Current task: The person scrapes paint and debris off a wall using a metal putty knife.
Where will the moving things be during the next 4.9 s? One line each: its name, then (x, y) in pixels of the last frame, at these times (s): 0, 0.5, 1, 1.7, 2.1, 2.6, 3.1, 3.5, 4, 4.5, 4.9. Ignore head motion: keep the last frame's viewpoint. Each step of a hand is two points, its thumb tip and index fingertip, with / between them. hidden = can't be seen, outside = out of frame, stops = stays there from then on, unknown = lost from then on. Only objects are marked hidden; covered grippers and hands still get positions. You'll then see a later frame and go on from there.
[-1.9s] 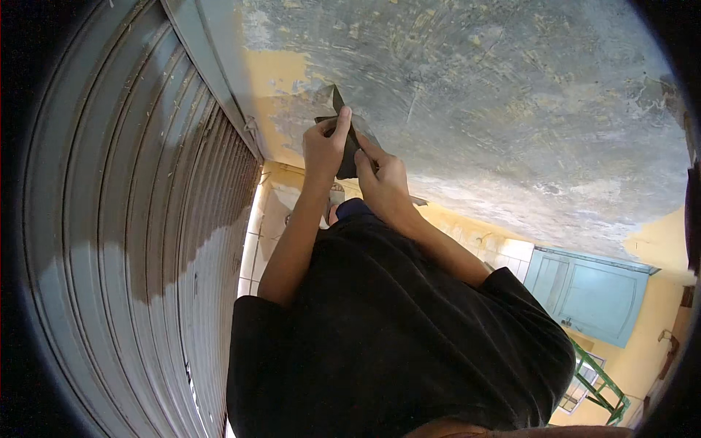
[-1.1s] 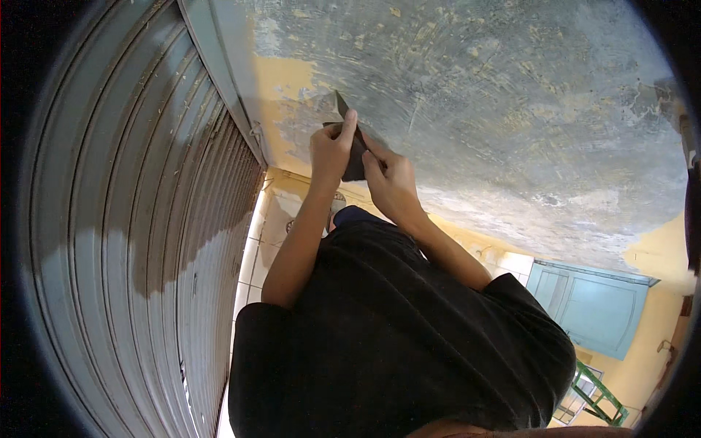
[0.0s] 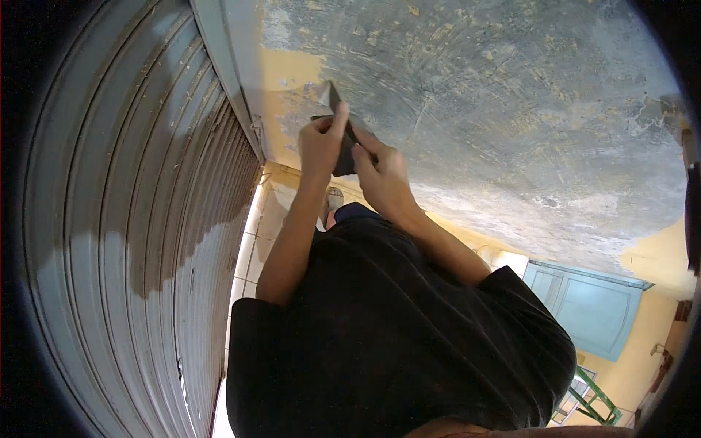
metal putty knife: (348, 124) (339, 119) (351, 122) (341, 117) (342, 118) (352, 122) (373, 193) (379, 181) (368, 182) (379, 184) (381, 185)
dark sandpaper sheet: (344, 153) (337, 146) (346, 150) (338, 144) (342, 149) (338, 143) (328, 120) (350, 97) (321, 86) (341, 95) (340, 93)
left hand: (348, 105)/(347, 124) (340, 102)/(340, 122) (347, 104)/(346, 124) (341, 99)/(340, 119) (346, 101)/(344, 119) (322, 114)/(319, 122) (318, 106)/(271, 109) (360, 102)/(352, 105) (337, 92)/(324, 85) (353, 99)/(338, 92) (354, 100)/(338, 91)
right hand: (360, 149)/(356, 130) (354, 142)/(350, 125) (360, 146)/(357, 125) (356, 139)/(350, 118) (359, 144)/(356, 122) (372, 145)/(363, 129) (391, 199)/(384, 192) (386, 187)/(377, 184) stops

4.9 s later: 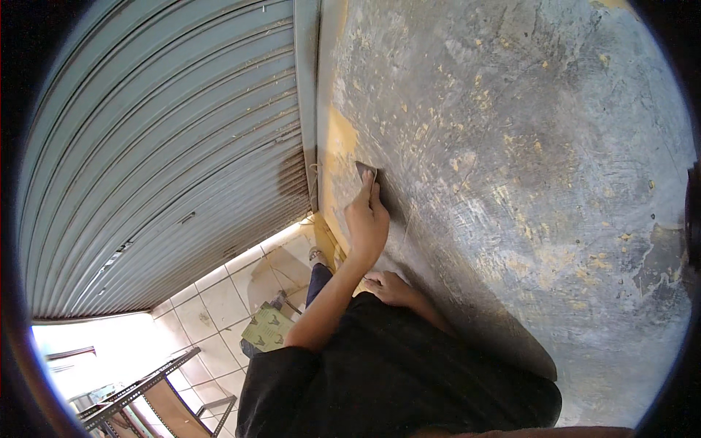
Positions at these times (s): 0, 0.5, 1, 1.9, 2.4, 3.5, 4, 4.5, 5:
metal putty knife: (366, 279) (355, 270) (364, 278) (356, 272) (361, 277) (358, 276) (353, 273) stops
dark sandpaper sheet: (366, 172) (350, 152) (368, 169) (352, 159) (369, 170) (365, 161) (352, 155) (370, 176) (349, 150)
left hand: (372, 184)/(367, 170) (361, 165)/(358, 155) (373, 178)/(371, 169) (361, 165)/(359, 171) (373, 175)/(372, 184) (368, 169)/(366, 161) (362, 166)/(359, 159) (374, 182)/(372, 176) (361, 160)/(358, 169)

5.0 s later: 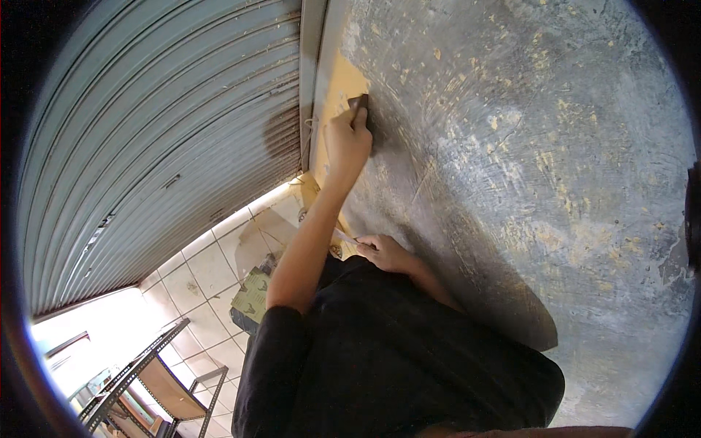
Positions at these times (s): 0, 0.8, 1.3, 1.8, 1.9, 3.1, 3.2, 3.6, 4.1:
dark sandpaper sheet: (358, 105) (361, 104) (388, 123) (360, 99) (385, 119) (392, 132) (364, 119) (359, 118) (398, 130)
left hand: (371, 116)/(366, 126) (370, 118)/(371, 117) (390, 129)/(390, 118) (375, 111)/(375, 112) (388, 127)/(386, 127) (394, 138)/(393, 142) (378, 129)/(379, 135) (374, 132)/(374, 139) (395, 133)/(397, 140)

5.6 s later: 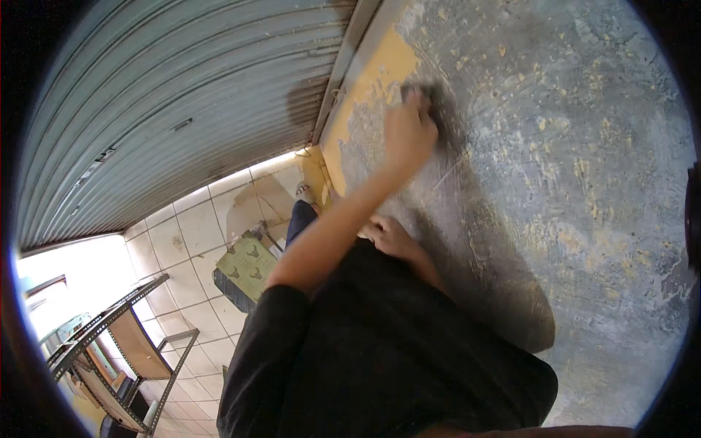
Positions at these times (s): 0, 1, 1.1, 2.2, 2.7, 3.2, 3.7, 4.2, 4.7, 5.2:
metal putty knife: (334, 197) (324, 194) (326, 195) (325, 202) (320, 199) (322, 197) (331, 206) (355, 215) (360, 216) (341, 203)
dark sandpaper sheet: (415, 95) (408, 82) (410, 84) (419, 107) (414, 95) (401, 103) (418, 120) (398, 97) (406, 100) (408, 113)
left hand: (416, 102)/(415, 106) (419, 106)/(417, 98) (420, 111)/(418, 100) (421, 122)/(421, 103) (421, 122)/(424, 95) (410, 120)/(408, 106) (422, 132)/(421, 124) (407, 113)/(407, 108) (408, 118)/(408, 107) (411, 125)/(412, 116)

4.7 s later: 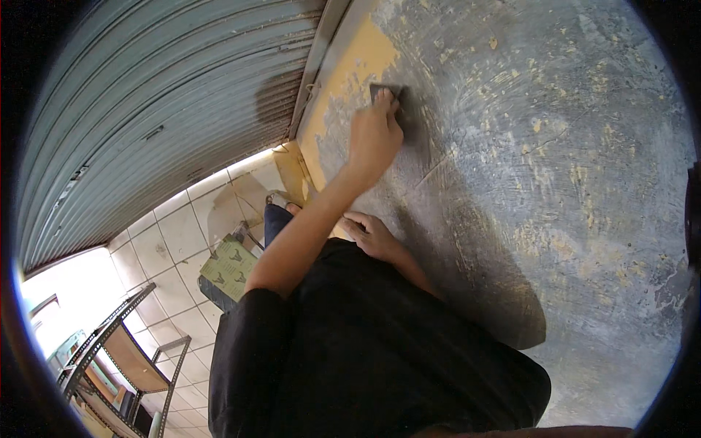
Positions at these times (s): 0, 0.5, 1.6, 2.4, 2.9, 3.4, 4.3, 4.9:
metal putty knife: (342, 216) (321, 203) (344, 171) (333, 141) (365, 133) (359, 129) (350, 122) (356, 127)
dark sandpaper sheet: (384, 94) (387, 108) (292, 149) (305, 143) (334, 147) (331, 149) (318, 145) (323, 152)
left hand: (387, 113)/(387, 101) (391, 120)/(391, 111) (267, 128)/(277, 128) (299, 112)/(306, 116) (342, 131)/(362, 102) (349, 136)/(370, 109) stops
right hand: (343, 224)/(340, 218) (344, 221)/(341, 216) (361, 203)/(356, 195) (336, 172)/(343, 165) (357, 163)/(362, 158) (346, 156)/(357, 154) (341, 146)/(348, 143) (339, 152)/(351, 146)

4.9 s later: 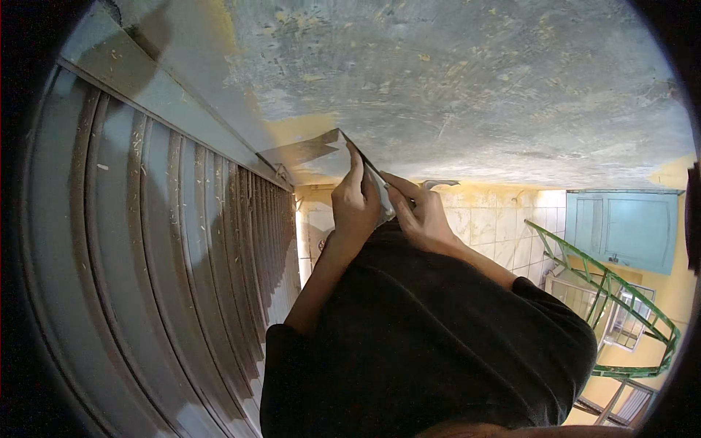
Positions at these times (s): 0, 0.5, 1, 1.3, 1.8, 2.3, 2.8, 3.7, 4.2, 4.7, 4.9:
metal putty knife: (369, 164) (371, 162) (356, 164) (367, 162) (348, 165) (360, 165) (368, 164) (365, 161) (356, 159) (360, 163) (341, 162)
dark sandpaper sheet: (378, 200) (380, 201) (364, 196) (376, 196) (358, 195) (368, 197) (374, 199) (371, 193) (365, 189) (367, 192) (348, 186)
left hand: (366, 174)/(348, 142) (365, 173)/(346, 140) (359, 173)/(340, 143) (366, 171)/(349, 141) (355, 164)/(331, 139) (359, 176)/(342, 143) (364, 174)/(347, 140) (364, 174)/(347, 143) (363, 173)/(343, 143) (362, 175)/(341, 145) (353, 173)/(333, 146)
right hand: (393, 193)/(385, 177) (393, 190)/(385, 176) (381, 186)/(374, 170) (390, 190)/(383, 173) (373, 186)/(363, 169) (383, 192)/(374, 175) (388, 194)/(382, 175) (387, 196)/(381, 174) (381, 186)/(372, 172) (378, 190)/(369, 170) (368, 186)/(359, 174)

